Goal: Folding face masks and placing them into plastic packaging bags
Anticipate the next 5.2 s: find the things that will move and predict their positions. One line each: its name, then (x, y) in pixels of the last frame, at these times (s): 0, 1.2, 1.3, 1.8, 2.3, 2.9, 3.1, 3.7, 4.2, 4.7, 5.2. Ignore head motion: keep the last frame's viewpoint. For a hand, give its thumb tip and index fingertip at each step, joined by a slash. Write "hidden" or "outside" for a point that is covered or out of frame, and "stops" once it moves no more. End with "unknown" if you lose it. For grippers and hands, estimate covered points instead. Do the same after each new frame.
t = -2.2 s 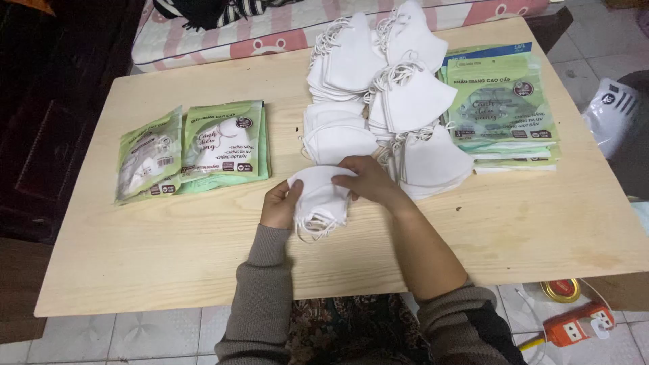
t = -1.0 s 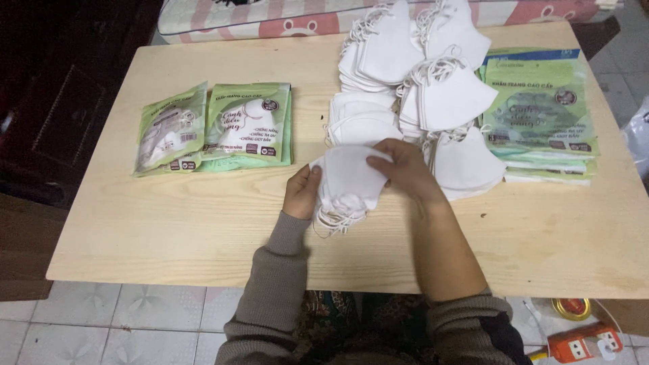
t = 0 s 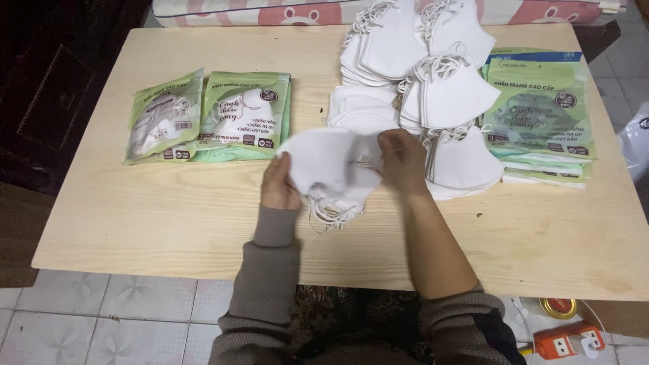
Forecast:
stack of white face masks: (316, 164) (329, 171) (330, 172) (335, 175) (296, 160) (278, 158) (281, 158) (281, 158) (282, 158) (292, 161) (320, 175)
small bunch of white face masks: (338, 208) (338, 208) (338, 208) (338, 208) (338, 208) (333, 190) (334, 190) (333, 191) (340, 171) (341, 142) hidden
white face mask: hidden (375, 132) (385, 122) (337, 166) hidden hidden hidden hidden hidden hidden hidden
left hand: (285, 153)/(293, 145) (301, 157)/(310, 149) (299, 158)/(308, 151) (304, 157)/(311, 148) (269, 145)/(282, 135) (256, 152)/(265, 141) (258, 152)/(267, 141) (258, 150)/(267, 140) (257, 150)/(266, 141) (263, 148)/(271, 140) (297, 158)/(303, 150)
right hand: (382, 136)/(381, 136) (387, 130)/(392, 125) (409, 120)/(415, 119) (349, 155)/(352, 153) (358, 156)/(363, 149) (343, 192)/(337, 160) (343, 192)/(336, 154) (339, 194)/(337, 169) (363, 164)/(354, 146) (368, 128)/(366, 117) (380, 125)/(375, 121)

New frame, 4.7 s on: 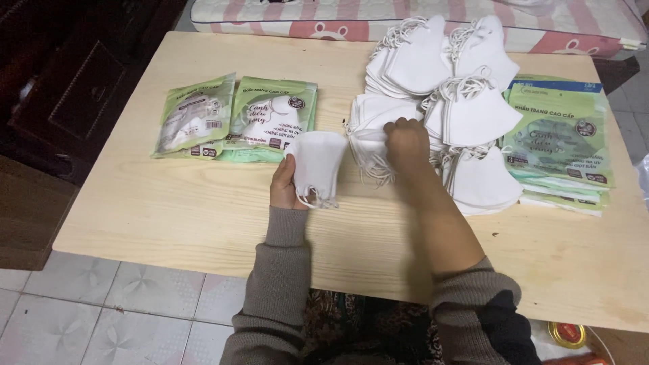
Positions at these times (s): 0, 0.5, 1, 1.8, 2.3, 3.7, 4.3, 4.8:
stack of white face masks: (317, 167) (342, 184) (353, 198) stops
white face mask: hidden (390, 151) (357, 190) hidden hidden hidden hidden hidden
white face mask: hidden hidden (383, 144) (383, 144) (377, 145) (356, 185) hidden hidden
white face mask: hidden hidden hidden hidden hidden (382, 142) (376, 144) (395, 139)
left hand: (292, 153)/(299, 145) (321, 165)/(328, 158) (335, 172)/(343, 166) (339, 176)/(349, 170) (342, 175)/(350, 172) (334, 168)/(345, 165) (343, 176)/(348, 167) (341, 175)/(347, 167)
right hand: (390, 141)/(389, 131) (407, 139)/(401, 135) (361, 178)/(362, 172) (380, 149)/(381, 143) (388, 151)/(390, 128) (362, 172)/(366, 167) (382, 152)/(387, 123) (409, 133)/(414, 128)

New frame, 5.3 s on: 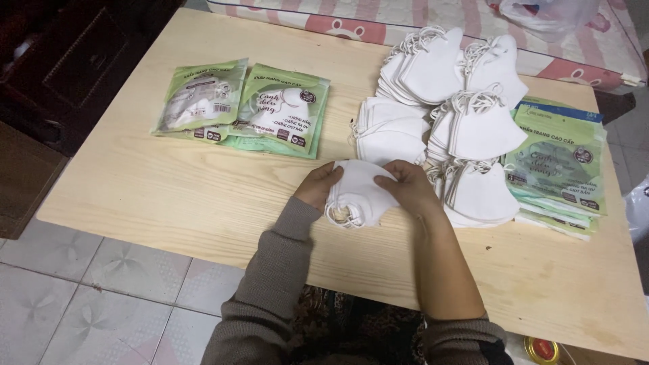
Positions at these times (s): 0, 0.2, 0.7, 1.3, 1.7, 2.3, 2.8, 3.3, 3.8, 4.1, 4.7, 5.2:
white face mask: (390, 146) (390, 146) (390, 146) (384, 148) (389, 181) (364, 189) hidden hidden hidden hidden hidden hidden
white face mask: hidden hidden hidden hidden hidden (391, 146) (381, 145) (384, 150) (370, 191) (360, 187) hidden hidden
left hand: (344, 168)/(349, 162) (345, 168)/(351, 162) (352, 174)/(357, 165) (353, 175)/(358, 166) (347, 172)/(353, 166) (348, 171)/(355, 168) (353, 179)/(358, 169) (353, 177)/(357, 168) (348, 173)/(351, 164) (346, 169)/(351, 161) (352, 180)/(358, 166) (353, 181)/(356, 165)
right hand: (377, 180)/(379, 174) (371, 183)/(375, 177) (388, 152)/(392, 144) (392, 148)/(396, 139) (402, 168)/(407, 159) (371, 180)/(374, 173) (382, 154)/(392, 124) (399, 151)/(402, 147) (384, 175)/(385, 165) (372, 177)/(376, 170) (387, 150)/(393, 145) (387, 155)/(391, 137)

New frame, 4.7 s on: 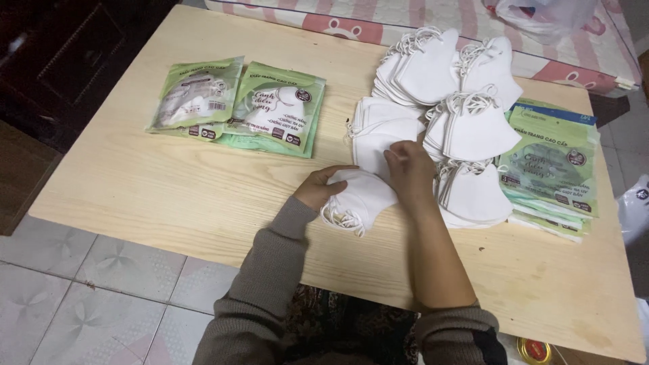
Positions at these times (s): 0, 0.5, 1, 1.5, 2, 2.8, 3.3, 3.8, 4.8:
stack of white face masks: (358, 200) (359, 199) (359, 198) (354, 197) (360, 199) (359, 196) (353, 191) (348, 194) (361, 182)
white face mask: (377, 150) (378, 151) (409, 143) (359, 189) hidden hidden hidden hidden hidden
white face mask: hidden hidden hidden (387, 148) (380, 151) (416, 145) (357, 186) hidden hidden
left hand: (350, 182)/(356, 167) (350, 182)/(354, 167) (347, 181)/(349, 168) (340, 169)/(346, 164) (351, 181)/(355, 166) (348, 181)/(349, 167) (351, 172)/(345, 155) (337, 174)/(342, 160) (342, 157)/(364, 150)
right hand: (386, 152)/(391, 147) (385, 157)/(390, 138) (441, 146)/(441, 143) (379, 178)/(377, 173) (389, 156)/(392, 142) (449, 145)/(451, 142) (376, 175)/(377, 170) (374, 195)/(376, 182) (366, 205)/(372, 188)

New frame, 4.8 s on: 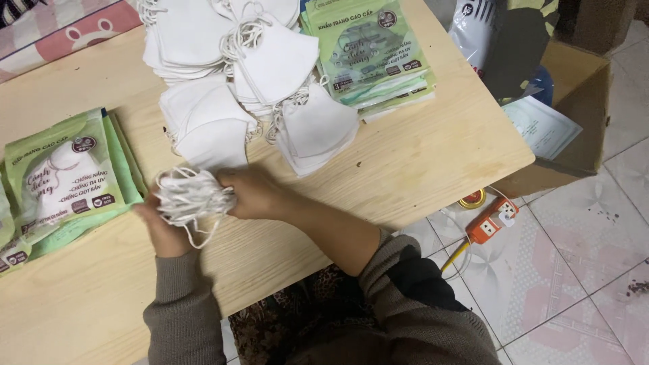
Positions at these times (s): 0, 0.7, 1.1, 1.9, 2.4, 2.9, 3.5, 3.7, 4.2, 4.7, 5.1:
stack of white face masks: (194, 198) (197, 199) (201, 203) (197, 204) (228, 214) (212, 193) (200, 198) (203, 200) (207, 198) stops
left hand: (134, 201)/(167, 167) (130, 213)/(163, 177) (127, 216)/(163, 175) (179, 196)/(183, 184) (212, 205)/(209, 190) (141, 199)/(188, 180) (144, 173)/(173, 193) (150, 179)/(186, 184) (154, 178)/(187, 179) stops
right hand: (225, 209)/(218, 190) (224, 211)/(221, 193) (224, 209)/(221, 192) (233, 194)/(193, 174) (219, 207)/(215, 184) (223, 186)/(220, 164) (223, 190)/(215, 176) (226, 180)/(219, 172) (224, 180)/(214, 150) (226, 183)/(220, 173) (216, 185)/(207, 178)

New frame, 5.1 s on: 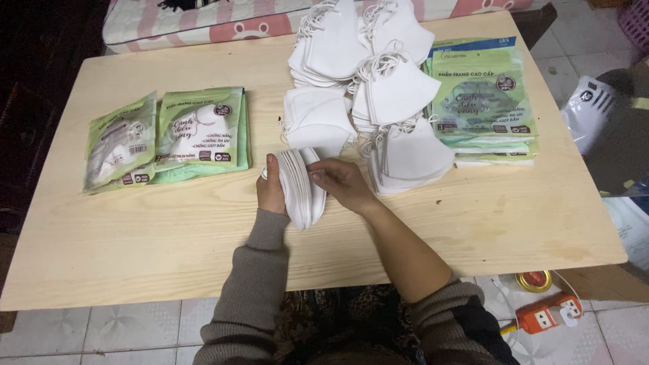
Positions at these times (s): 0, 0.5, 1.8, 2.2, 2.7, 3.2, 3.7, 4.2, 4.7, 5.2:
stack of white face masks: (300, 187) (299, 186) (303, 186) (304, 187) (303, 185) (304, 186) (304, 186) (304, 187) (305, 187) (245, 187)
left hand: (271, 152)/(287, 165) (270, 152)/(286, 168) (275, 153)/(291, 166) (275, 157)/(292, 168) (275, 155)/(289, 165) (273, 154)/(287, 166) (274, 153)/(289, 166) (277, 154)/(290, 164) (275, 153)/(289, 163) (249, 172)/(254, 157)
right hand: (313, 174)/(307, 167) (313, 177)/(308, 164) (312, 181)/(307, 162) (314, 171)/(305, 161) (312, 181)/(307, 158) (318, 182)/(316, 160) (307, 183)/(306, 153) (308, 180)/(305, 156) (313, 173)/(310, 148) (328, 162)/(326, 146)

